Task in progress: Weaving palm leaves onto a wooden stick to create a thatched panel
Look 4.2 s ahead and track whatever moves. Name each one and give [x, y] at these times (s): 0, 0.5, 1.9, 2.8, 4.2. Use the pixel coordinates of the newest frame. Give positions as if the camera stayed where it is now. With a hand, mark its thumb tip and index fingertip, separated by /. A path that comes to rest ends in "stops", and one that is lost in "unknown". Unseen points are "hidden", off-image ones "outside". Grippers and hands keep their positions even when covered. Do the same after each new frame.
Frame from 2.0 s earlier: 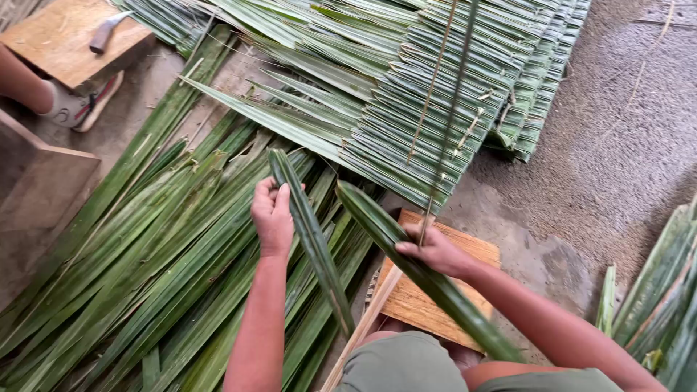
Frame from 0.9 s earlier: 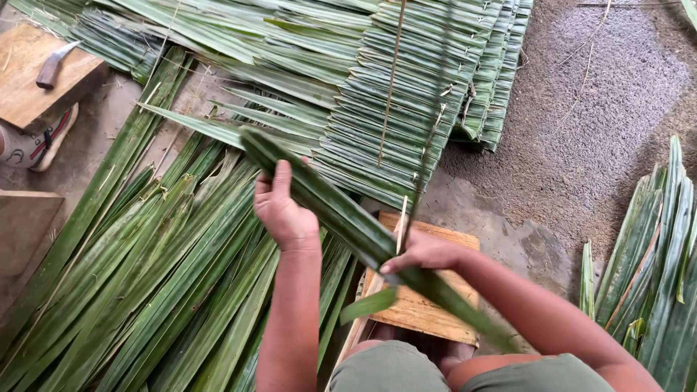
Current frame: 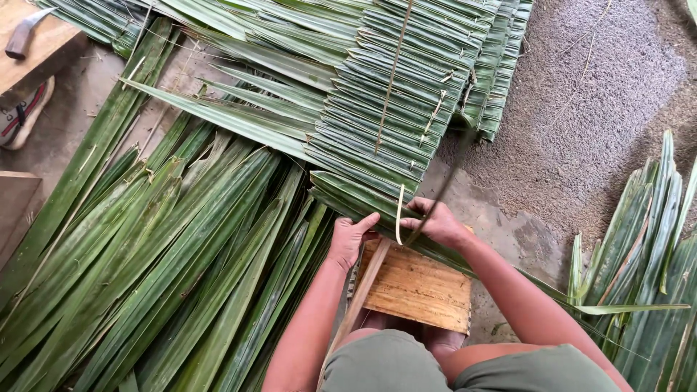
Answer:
long green palm leaf: [419, 235] [418, 239] [409, 237] stops
left hand: [382, 215]/[377, 212] [376, 215]/[373, 213] [354, 205]/[347, 203] [351, 201]/[345, 200] [384, 225]/[373, 227]

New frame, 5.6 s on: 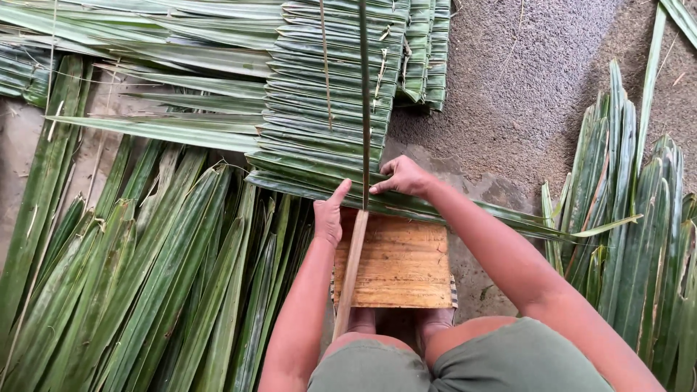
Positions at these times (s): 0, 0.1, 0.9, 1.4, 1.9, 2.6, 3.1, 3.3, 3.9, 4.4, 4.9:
left hand: [360, 179]/[348, 177] [361, 181]/[345, 172] [360, 187]/[352, 203] [360, 184]/[353, 197] [362, 183]/[353, 193] [364, 186]/[352, 184] [366, 188]/[353, 184] [362, 193]/[351, 190] [361, 188]/[348, 184] stops
right hand: [373, 193]/[380, 185] [373, 192]/[380, 185] [381, 181]/[392, 199] [375, 183]/[384, 198] [372, 184]/[384, 199] [388, 209]/[388, 190] [393, 204]/[391, 190] [394, 200]/[391, 188] [392, 198]/[390, 190] [392, 199]/[389, 192] [384, 207]/[385, 189]

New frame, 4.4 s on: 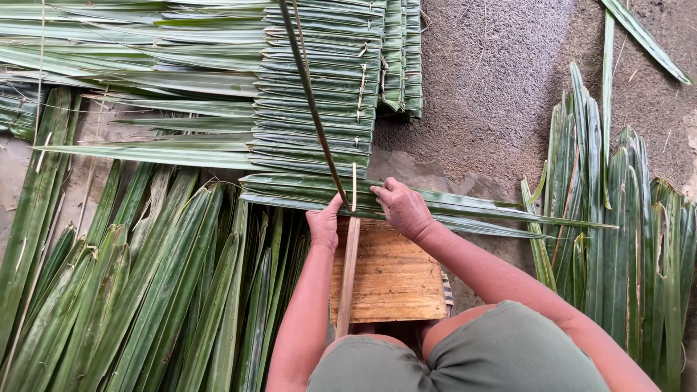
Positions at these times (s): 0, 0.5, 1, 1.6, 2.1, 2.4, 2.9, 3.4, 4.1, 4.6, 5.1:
long green palm leaf: [366, 198] [366, 200] [351, 201] [325, 198] [285, 201] [286, 195] [290, 199] [290, 201] [292, 196] [287, 197] [292, 185]
long green palm leaf: [365, 212] [364, 211] [348, 212] hidden hidden hidden hidden hidden hidden hidden hidden
left hand: [350, 192]/[335, 187] [351, 192]/[338, 189] [349, 192]/[338, 191] [348, 197]/[346, 219] [229, 179]/[208, 200] [339, 173]/[331, 188] [342, 179]/[325, 185] [344, 178]/[331, 188] [341, 169]/[334, 194] [338, 167]/[332, 182] [340, 173]/[336, 185]
right hand: [378, 201]/[375, 194] [372, 210]/[372, 193] [349, 194]/[355, 198] [343, 194]/[347, 188] [343, 192]/[346, 186] [342, 192]/[346, 187] [353, 179]/[352, 182] [359, 179]/[360, 184] [360, 193]/[357, 201] [363, 187]/[361, 199] [363, 180]/[362, 192]

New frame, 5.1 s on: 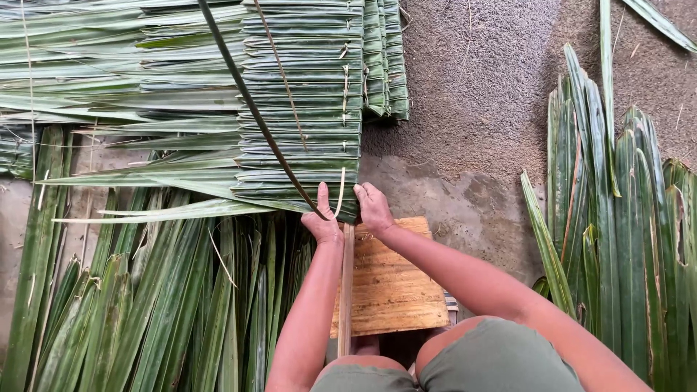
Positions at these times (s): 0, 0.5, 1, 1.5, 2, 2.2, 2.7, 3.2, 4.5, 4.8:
left hand: [328, 183]/[326, 193] [320, 180]/[324, 196] [329, 190]/[325, 211] [342, 179]/[337, 192] [342, 175]/[339, 191] [343, 180]/[340, 195] [346, 179]/[343, 198] [343, 178]/[340, 192] [336, 180]/[337, 188] [335, 173]/[335, 185]
right hand: [355, 185]/[355, 198] [343, 222]/[349, 225] [351, 204]/[350, 207] [356, 187]/[360, 193] [357, 174]/[357, 174] [355, 190]/[356, 190] [353, 187]/[356, 193] [350, 175]/[352, 178] [337, 180]/[340, 177] [349, 176]/[357, 172]

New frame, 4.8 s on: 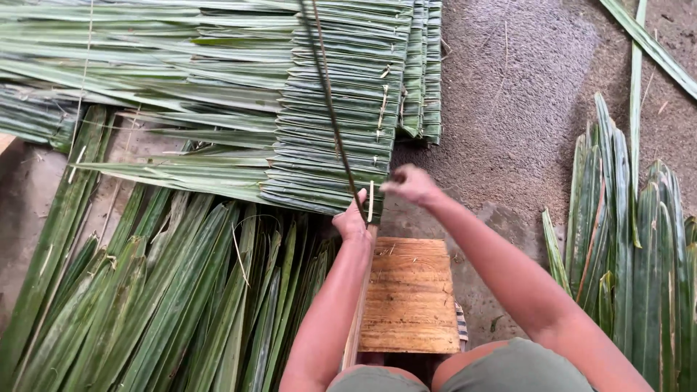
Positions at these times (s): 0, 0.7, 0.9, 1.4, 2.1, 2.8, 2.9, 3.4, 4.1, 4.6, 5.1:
thin flexible binding strip: [329, 98] [332, 131] [492, 278] [566, 383] [478, 285] [339, 291] [287, 330] [179, 342] [296, 320] [285, 330] [293, 336]
left hand: [368, 185]/[365, 196] [365, 184]/[363, 205] [368, 188]/[363, 203] [358, 185]/[354, 196] [359, 189]/[356, 196] [369, 183]/[367, 192] [361, 186]/[354, 195] [353, 180]/[345, 192] [359, 178]/[351, 201] [356, 187]/[347, 197] [351, 193]/[349, 203]
right hand: [380, 190]/[388, 187] [334, 154]/[340, 146] [356, 125]/[363, 124] [367, 183]/[371, 179] [364, 187]/[370, 185] [373, 184]/[380, 177] [390, 185]/[388, 180] [365, 199]/[367, 198] [367, 205]/[367, 206] [366, 207]/[365, 208] [357, 205]/[365, 204]

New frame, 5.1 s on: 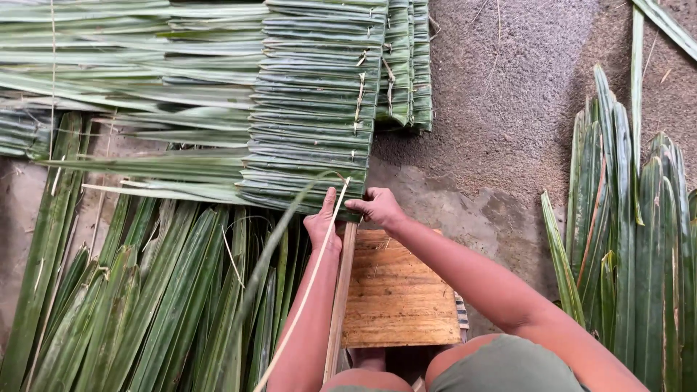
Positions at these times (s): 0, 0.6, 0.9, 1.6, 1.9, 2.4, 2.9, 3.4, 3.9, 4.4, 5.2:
thin flexible binding strip: [278, 354] [278, 354] [278, 354] [278, 354] [278, 354] [278, 354] [265, 353] [229, 357] [229, 357] [210, 388] [249, 380]
left hand: [337, 191]/[336, 202] [341, 207]/[334, 220] [344, 212]/[337, 224] [339, 207]/[332, 216] [341, 203]/[334, 208] [338, 207]/[331, 211] [337, 203]/[328, 211] [331, 201]/[322, 212] [329, 202]/[319, 213] [332, 204]/[325, 208] [341, 203]/[332, 203]
right hand: [344, 203]/[352, 202] [344, 201]/[351, 202] [343, 201]/[350, 201] [340, 196]/[348, 194] [338, 195]/[346, 191] [367, 196]/[363, 182] [348, 195]/[351, 193] [349, 202]/[354, 202] [349, 202]/[351, 210] [350, 201]/[347, 202] [353, 201]/[351, 201]

